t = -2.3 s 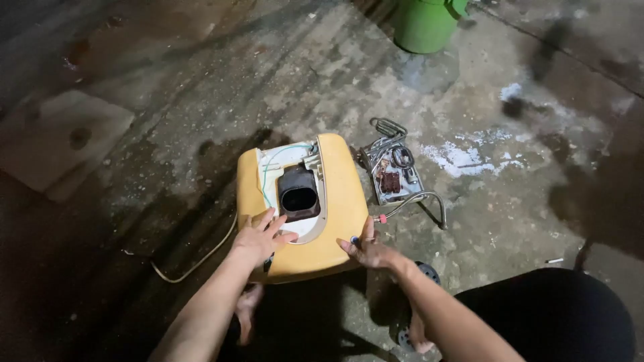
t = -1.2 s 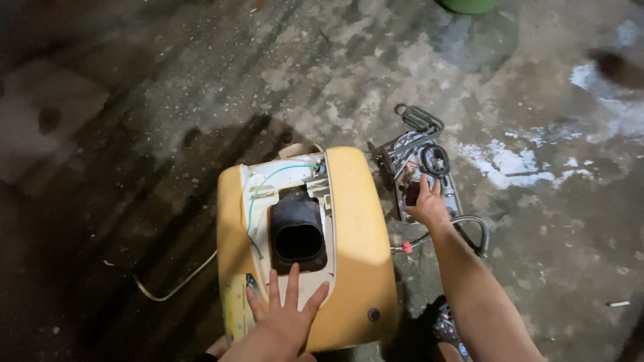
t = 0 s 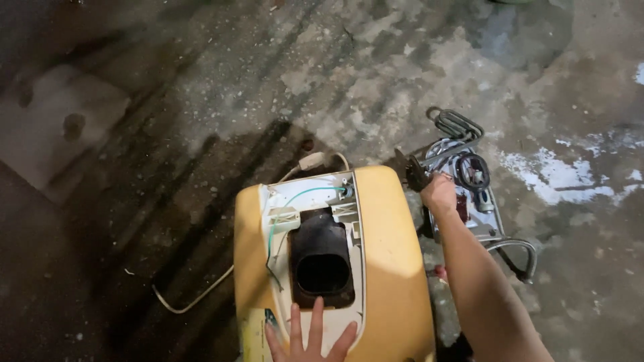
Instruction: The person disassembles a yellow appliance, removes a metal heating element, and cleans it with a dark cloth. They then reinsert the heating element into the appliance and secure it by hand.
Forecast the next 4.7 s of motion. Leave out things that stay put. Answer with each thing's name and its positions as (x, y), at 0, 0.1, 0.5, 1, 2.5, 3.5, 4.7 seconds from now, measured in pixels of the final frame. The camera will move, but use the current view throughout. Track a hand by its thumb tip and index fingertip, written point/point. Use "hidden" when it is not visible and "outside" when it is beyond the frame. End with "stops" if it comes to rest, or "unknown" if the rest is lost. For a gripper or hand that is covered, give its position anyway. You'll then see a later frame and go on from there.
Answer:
yellow water heater: (330, 274) (322, 278) (318, 284) (331, 292) outside stops
metal heating element with oval flange: (435, 149) (419, 151) (415, 160) (415, 125) (134, 227) (155, 233) (128, 357)
black oval rubber gasket: (471, 171) (471, 171) (471, 171) (471, 171) (471, 171) (444, 200) outside
left hand: (346, 341)/(352, 319) (339, 342)/(343, 321) outside/(342, 333) outside/(349, 308) (163, 260)/(153, 255) (164, 285)/(166, 273) (133, 361)/(123, 349)
right hand: (432, 186)/(432, 182) (416, 188)/(414, 182) (420, 176)/(423, 167) (422, 150)/(436, 132) (423, 237)/(430, 232) (435, 233)/(447, 228) outside

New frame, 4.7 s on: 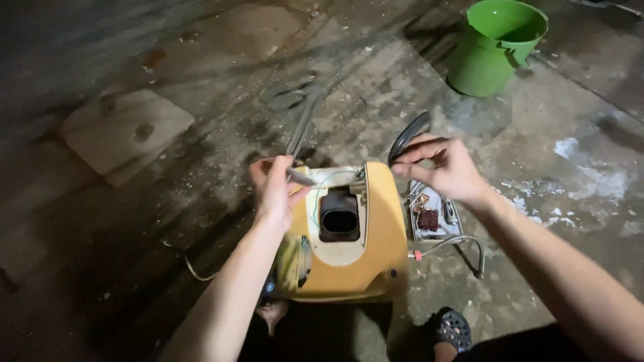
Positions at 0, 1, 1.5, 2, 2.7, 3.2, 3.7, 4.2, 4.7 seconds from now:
metal heating element with oval flange: (300, 131) (316, 187) (348, 177) (392, 173) (419, 179) (498, 124) (471, 132) (460, 143) (442, 165)
black oval rubber gasket: (409, 138) outside outside outside outside (341, 290) (339, 285) (332, 284) (318, 228)
left hand: (288, 153)/(273, 159) (316, 183)/(294, 183) (347, 182)/(323, 173) (350, 151)/(362, 158) (380, 174)/(381, 162) (346, 166)/(347, 156) (345, 173)/(348, 145) (337, 175)/(352, 154) (323, 159)/(322, 137)
right hand: (393, 174)/(395, 166) (375, 215)/(371, 175) (464, 171)/(455, 150) (443, 163)/(439, 145) (467, 149)/(448, 157) (558, 94)/(542, 99) (536, 104)/(516, 115) (515, 109)/(500, 128) (479, 133)/(470, 152)

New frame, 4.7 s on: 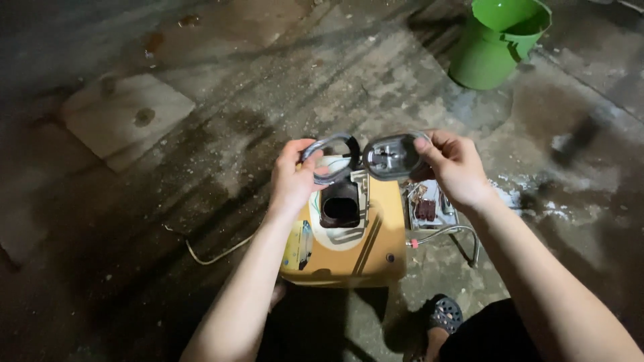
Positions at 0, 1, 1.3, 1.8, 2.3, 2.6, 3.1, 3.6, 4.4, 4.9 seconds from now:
yellow water heater: (341, 220) (341, 220) (341, 220) (337, 222) (346, 250) (343, 240) (334, 218) (343, 220) stops
metal heating element with oval flange: (393, 158) (388, 170) (441, 134) (452, 125) (444, 118) (446, 119) (450, 125) (417, 145) (383, 151) (419, 141)
black oval rubber gasket: (330, 159) (386, 165) (449, 126) (460, 115) (450, 107) (452, 109) (455, 117) (421, 139) (364, 146) (372, 156)
left hand: (313, 155)/(312, 143) (362, 159)/(365, 143) (357, 226)/(343, 194) (344, 277)/(334, 237) (344, 289)/(343, 265) (345, 295)/(341, 249) (353, 269)/(331, 223) (357, 160)/(355, 147) (336, 156)/(329, 149) (339, 155)/(329, 143)
right hand: (413, 136)/(409, 150) (394, 159)/(402, 157) (469, 122)/(463, 115) (481, 114)/(477, 108) (468, 105)/(465, 101) (471, 107)/(467, 100) (470, 112)/(474, 115) (431, 130)/(435, 130) (412, 125)/(406, 141) (444, 115)/(435, 127)

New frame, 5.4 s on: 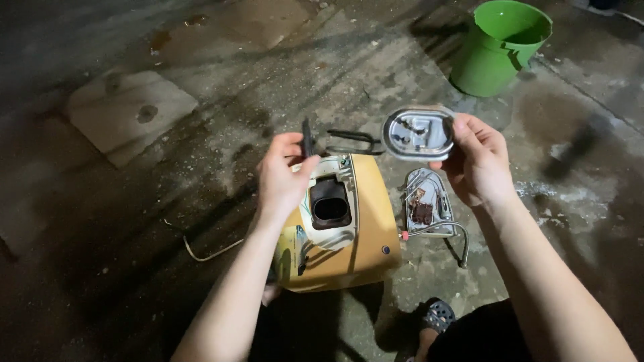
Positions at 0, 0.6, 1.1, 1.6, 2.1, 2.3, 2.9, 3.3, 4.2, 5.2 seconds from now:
metal heating element with oval flange: (415, 135) (383, 157) (347, 196) (338, 219) (333, 224) (346, 222) (353, 218) (363, 188) (369, 193) (373, 175)
black oval rubber gasket: (307, 141) (313, 149) (316, 149) (307, 178) (311, 159) (330, 179) (336, 195) (345, 210) (333, 199) (343, 175)
left hand: (318, 159)/(299, 137) (325, 169)/(316, 148) (314, 159)/(303, 147) (307, 173)/(300, 165) (298, 167)/(295, 155) (309, 181)/(325, 171) (320, 195)/(334, 182) (327, 191)/(342, 185) (325, 184)/(332, 182) (335, 171)/(342, 164)
right hand: (459, 118)/(444, 125) (421, 137)/(405, 139) (371, 188)/(360, 187) (359, 229)/(349, 233) (358, 249)/(356, 249) (362, 213)/(356, 216) (368, 197)/(362, 198) (391, 158)/(382, 169) (392, 157)/(382, 169) (402, 150)/(397, 160)

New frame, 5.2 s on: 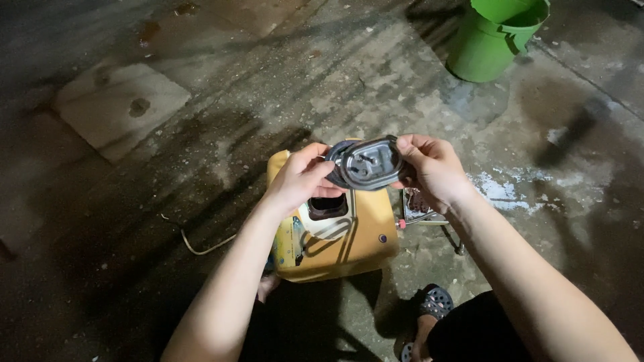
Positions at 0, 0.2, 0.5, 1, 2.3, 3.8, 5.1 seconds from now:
metal heating element with oval flange: (370, 164) (371, 160) (373, 164) (367, 166) (358, 161) (357, 167) (382, 169)
black oval rubber gasket: (340, 165) (341, 161) (356, 156) (354, 157) (354, 147) (353, 147) (373, 207)
left hand: (331, 161)/(339, 153) (333, 165)/(342, 149) (342, 167)/(346, 150) (348, 172)/(346, 158) (337, 167)/(333, 142) (327, 153)/(331, 153) (355, 188)/(357, 185)
right hand: (400, 138)/(395, 148) (402, 136)/(395, 147) (400, 141)/(394, 152) (393, 140)/(388, 153) (378, 140)/(378, 149) (376, 149)/(387, 151) (404, 134)/(404, 143)

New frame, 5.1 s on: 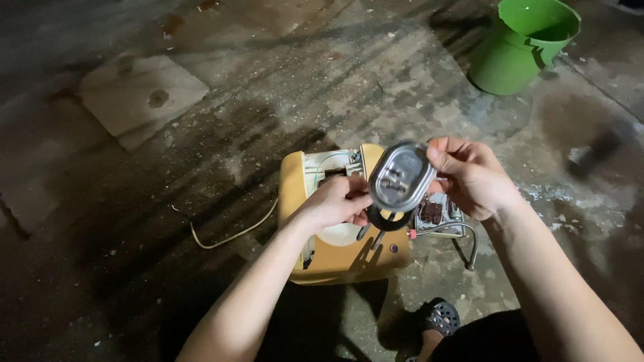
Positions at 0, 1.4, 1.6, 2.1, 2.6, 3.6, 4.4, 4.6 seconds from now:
metal heating element with oval flange: (401, 179) (423, 168) (437, 159) (438, 145) (446, 142) (398, 168) (397, 160) (389, 163)
black oval rubber gasket: (388, 216) (352, 190) (362, 190) (367, 196) (357, 204) (362, 181) (380, 149) (351, 137)
left hand: (371, 197)/(373, 193) (348, 201)/(350, 177) (343, 200)/(349, 197) (340, 202)/(354, 193) (333, 199)/(351, 186) (358, 183)/(360, 178) (367, 173)/(371, 157) (335, 151)/(333, 136)
right hand: (427, 146)/(425, 153) (473, 135)/(454, 133) (494, 129)/(468, 121) (496, 120)/(476, 113) (500, 121)/(480, 113) (434, 140)/(422, 146) (422, 142)/(417, 151) (418, 144)/(412, 150)

